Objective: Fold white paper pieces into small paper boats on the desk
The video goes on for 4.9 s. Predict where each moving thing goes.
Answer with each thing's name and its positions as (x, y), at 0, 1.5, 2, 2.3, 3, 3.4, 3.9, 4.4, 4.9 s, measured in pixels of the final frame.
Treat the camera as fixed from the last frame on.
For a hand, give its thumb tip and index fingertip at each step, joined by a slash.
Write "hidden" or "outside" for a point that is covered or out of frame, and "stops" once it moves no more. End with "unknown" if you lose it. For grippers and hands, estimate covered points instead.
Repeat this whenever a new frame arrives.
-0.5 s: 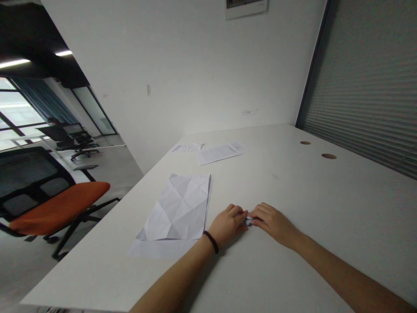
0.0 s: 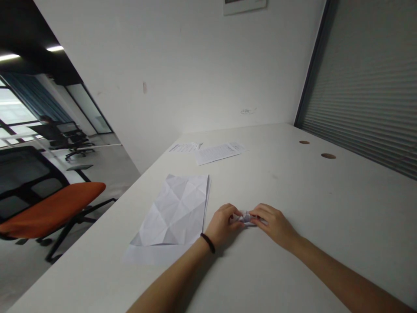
small white paper boat: (246, 218) (243, 218) (248, 219) (248, 217) (246, 212) (246, 211) (247, 211) (247, 210) (252, 206)
left hand: (243, 224)/(241, 219) (227, 218)/(222, 218) (246, 230)/(243, 214) (243, 223)/(243, 215) (229, 212)/(231, 210) (232, 214)/(231, 200) (232, 212)/(234, 209) (232, 212)/(234, 207) (219, 211)/(213, 195)
right hand: (253, 218)/(249, 218) (261, 216)/(264, 220) (261, 218)/(258, 218) (254, 226)/(251, 214) (261, 212)/(264, 216) (262, 213)/(258, 202) (260, 210)/(256, 205) (261, 210)/(262, 211) (264, 207)/(266, 209)

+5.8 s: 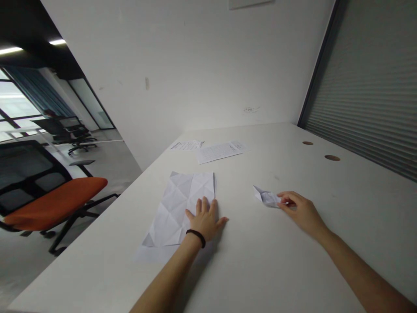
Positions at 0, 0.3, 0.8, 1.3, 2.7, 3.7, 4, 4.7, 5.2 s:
small white paper boat: (269, 198) (286, 189) (295, 191) (302, 190) (300, 190) (306, 191) stops
creased white paper sheet: (184, 207) (185, 207) (186, 207) (186, 207) (186, 206) (217, 215) (239, 219) (241, 218) (243, 217)
left hand: (226, 217)/(214, 201) (223, 215)/(214, 201) (221, 215)/(214, 200) (221, 215)/(213, 200) (220, 218)/(217, 200) (247, 239)/(251, 235) (227, 211)/(228, 200) (219, 210)/(215, 195) unknown
right hand: (279, 202)/(283, 205) (297, 195)/(300, 197) (299, 197)/(300, 195) (308, 197)/(310, 195) (305, 194)/(303, 192) (252, 225)/(241, 206) (267, 213)/(256, 210) (262, 223)/(256, 205) unknown

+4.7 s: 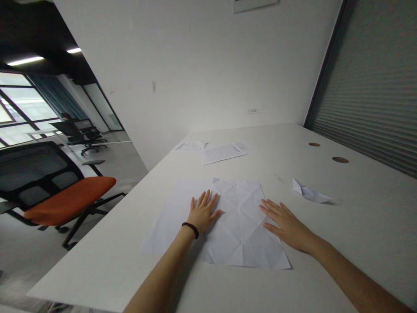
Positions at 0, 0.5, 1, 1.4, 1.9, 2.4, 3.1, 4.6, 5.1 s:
creased white paper sheet: (242, 219) (244, 219) (246, 218) (247, 218) (247, 217) (250, 215) (248, 197) (251, 207) (251, 209)

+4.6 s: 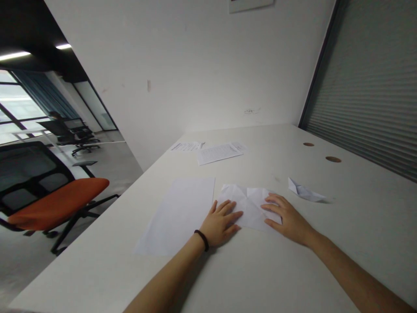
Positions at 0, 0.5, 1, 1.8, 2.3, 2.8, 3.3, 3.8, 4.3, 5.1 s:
creased white paper sheet: (249, 207) (249, 208) (247, 208) (251, 206) (248, 209) (250, 218) (250, 218) (249, 215) (249, 214) (247, 218)
left hand: (239, 228)/(243, 214) (243, 237)/(245, 213) (243, 221)/(238, 218) (230, 204)/(223, 197) (252, 233)/(253, 215) (242, 222)/(245, 217) (244, 232)/(242, 209) (232, 217)/(224, 197) (232, 219)/(235, 204) (237, 223)/(241, 209)
right hand: (266, 219)/(260, 208) (262, 232)/(256, 206) (267, 252)/(254, 213) (270, 207)/(268, 198) (269, 215)/(264, 201) (264, 223)/(256, 205) (264, 221)/(259, 203) (266, 214)/(265, 196) (271, 209)/(269, 188) (269, 218)/(253, 215)

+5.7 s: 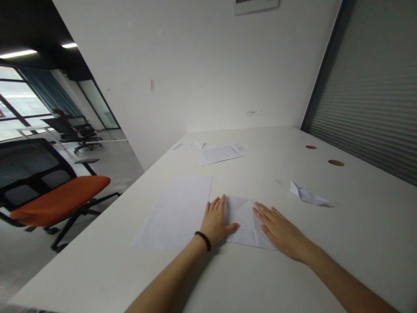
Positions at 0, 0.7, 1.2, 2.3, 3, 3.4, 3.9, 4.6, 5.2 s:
creased white paper sheet: (248, 223) (247, 226) (250, 228) (249, 227) (247, 225) (247, 224) (252, 227) (258, 200) (261, 219)
left hand: (237, 226)/(226, 196) (238, 218)/(246, 208) (244, 228)/(251, 221) (254, 251)/(250, 216) (227, 216)/(226, 215) (216, 216)/(219, 211) (243, 229)/(251, 223) (258, 230)/(240, 191) (243, 247)/(252, 218)
right hand: (262, 225)/(252, 211) (259, 229)/(250, 210) (259, 230)/(249, 212) (260, 250)/(250, 219) (267, 218)/(265, 218) (270, 219)/(271, 216) (268, 223)/(277, 223) (279, 211)/(280, 203) (252, 238)/(241, 236)

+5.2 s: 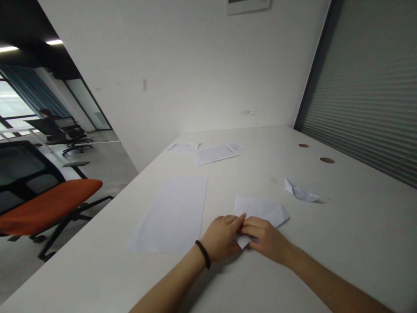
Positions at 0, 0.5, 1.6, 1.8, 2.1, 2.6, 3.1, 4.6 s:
creased white paper sheet: (257, 217) (246, 209) (243, 210) (247, 211) (246, 211) (244, 212) (239, 213) (249, 216)
left hand: (240, 246)/(249, 217) (227, 217)/(231, 217) (217, 210)/(223, 202) (235, 220)/(242, 215) (243, 234)/(246, 215) (233, 223)/(232, 207) (218, 197)/(219, 194) (234, 218)/(239, 196)
right hand: (249, 237)/(238, 235) (267, 222)/(258, 208) (269, 211)/(264, 206) (265, 213)/(252, 211) (247, 236)/(243, 211) (248, 223)/(248, 210) (250, 219)/(250, 218) (257, 208)/(253, 204)

